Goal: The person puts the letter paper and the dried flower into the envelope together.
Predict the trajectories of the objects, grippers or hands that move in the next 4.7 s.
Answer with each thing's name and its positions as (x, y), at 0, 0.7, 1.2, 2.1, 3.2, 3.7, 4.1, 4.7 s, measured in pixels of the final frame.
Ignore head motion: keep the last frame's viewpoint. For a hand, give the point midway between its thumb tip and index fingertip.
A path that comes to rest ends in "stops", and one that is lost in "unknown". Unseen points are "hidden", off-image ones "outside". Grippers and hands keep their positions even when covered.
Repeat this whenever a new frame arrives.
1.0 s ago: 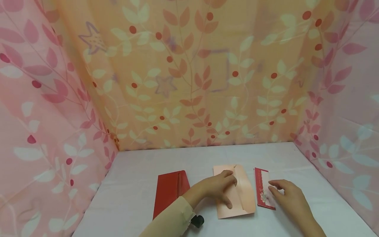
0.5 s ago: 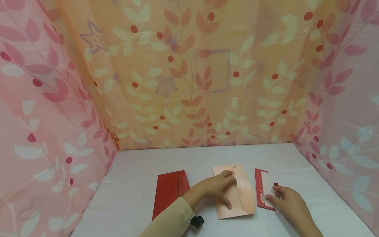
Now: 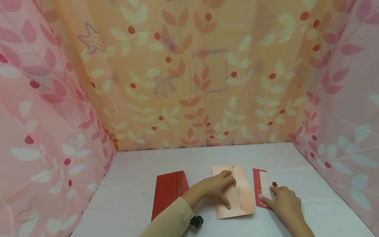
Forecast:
red and white floral letter paper: (262, 188) (261, 189) (261, 188) (264, 191) (258, 185) (254, 188) (251, 189) (251, 189)
right hand: (266, 196) (267, 194) (267, 193) (271, 194) (267, 188) (262, 191) (259, 191) (257, 192)

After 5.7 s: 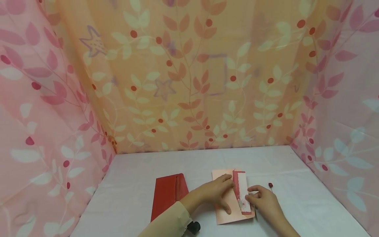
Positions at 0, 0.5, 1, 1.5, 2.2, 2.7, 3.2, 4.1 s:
right hand: (247, 195) (242, 194) (240, 192) (237, 193) (235, 193) (235, 194) (240, 195) (263, 190)

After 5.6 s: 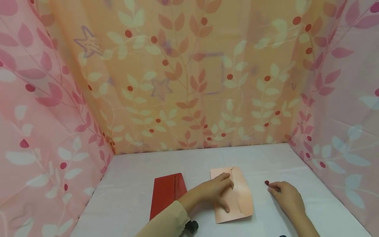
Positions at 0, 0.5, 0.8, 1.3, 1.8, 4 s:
small dried red flower: (268, 184) (267, 184) (268, 183) (266, 180) (256, 178) hidden
right hand: (270, 190) (271, 189) (272, 188) (268, 184) (257, 182) (228, 192)

